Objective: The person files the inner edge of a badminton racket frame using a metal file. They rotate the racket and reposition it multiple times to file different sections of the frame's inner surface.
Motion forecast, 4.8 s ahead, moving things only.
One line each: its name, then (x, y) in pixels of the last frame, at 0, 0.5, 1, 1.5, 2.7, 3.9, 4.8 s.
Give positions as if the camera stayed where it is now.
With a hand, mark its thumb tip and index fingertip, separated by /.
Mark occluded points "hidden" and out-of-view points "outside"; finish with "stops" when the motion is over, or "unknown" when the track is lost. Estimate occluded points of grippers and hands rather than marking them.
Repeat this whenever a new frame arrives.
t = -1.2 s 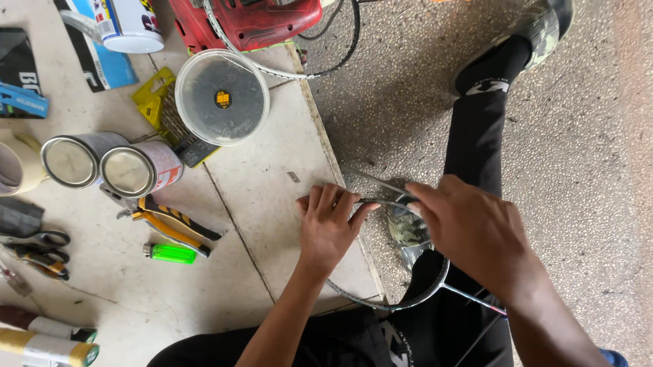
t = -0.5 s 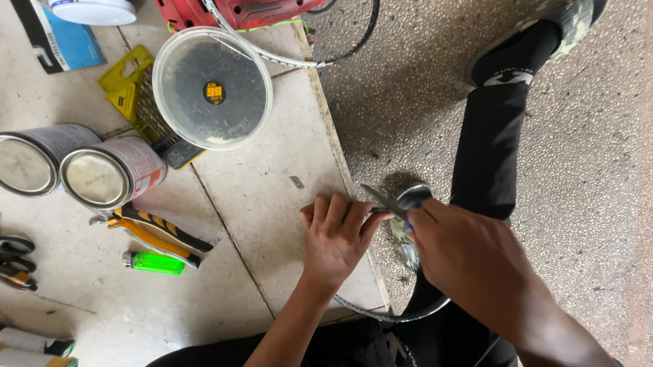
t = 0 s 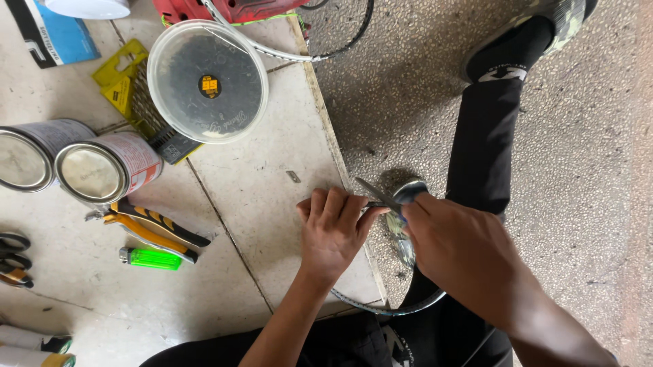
badminton racket with blue grip: (444, 293) (450, 291) (444, 293) (451, 304) outside hidden hidden
metal file with blue handle: (393, 206) (426, 224) (411, 220) (422, 199) (255, 213) stops
left hand: (385, 206)/(360, 208) (386, 209)/(357, 206) (384, 209)/(362, 204) (320, 228)/(320, 202) outside unknown
right hand: (410, 225)/(418, 229) (463, 257)/(459, 232) (434, 251)/(442, 244) (455, 242)/(459, 211) outside outside outside

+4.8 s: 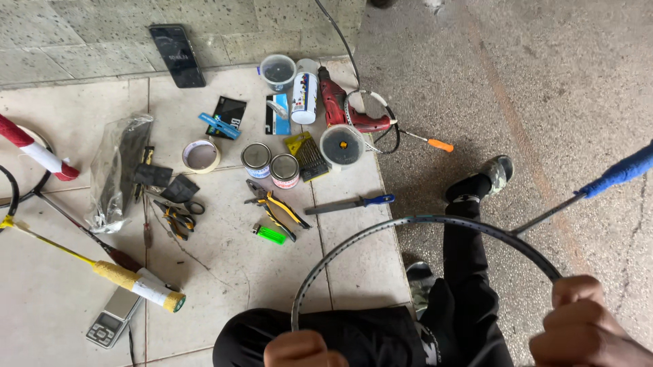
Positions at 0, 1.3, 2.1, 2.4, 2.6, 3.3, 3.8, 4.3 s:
badminton racket with blue grip: (512, 236) (496, 256) (496, 291) (481, 278) (437, 268) (424, 284) (428, 286) (428, 312)
left hand: (332, 343)/outside (371, 235)/(347, 231) (339, 204)/(345, 196) (322, 205)/(332, 200) (316, 194)/(322, 191) (298, 175)/(304, 151) (256, 190)/(296, 148) (247, 209)/(300, 154)
right hand: (522, 353)/outside (468, 243)/(467, 209) (491, 228)/(481, 206) (495, 244)/(474, 196) (446, 287)/(444, 281) (432, 303)/(420, 293) (443, 305)/(435, 294) (455, 314)/(436, 310)

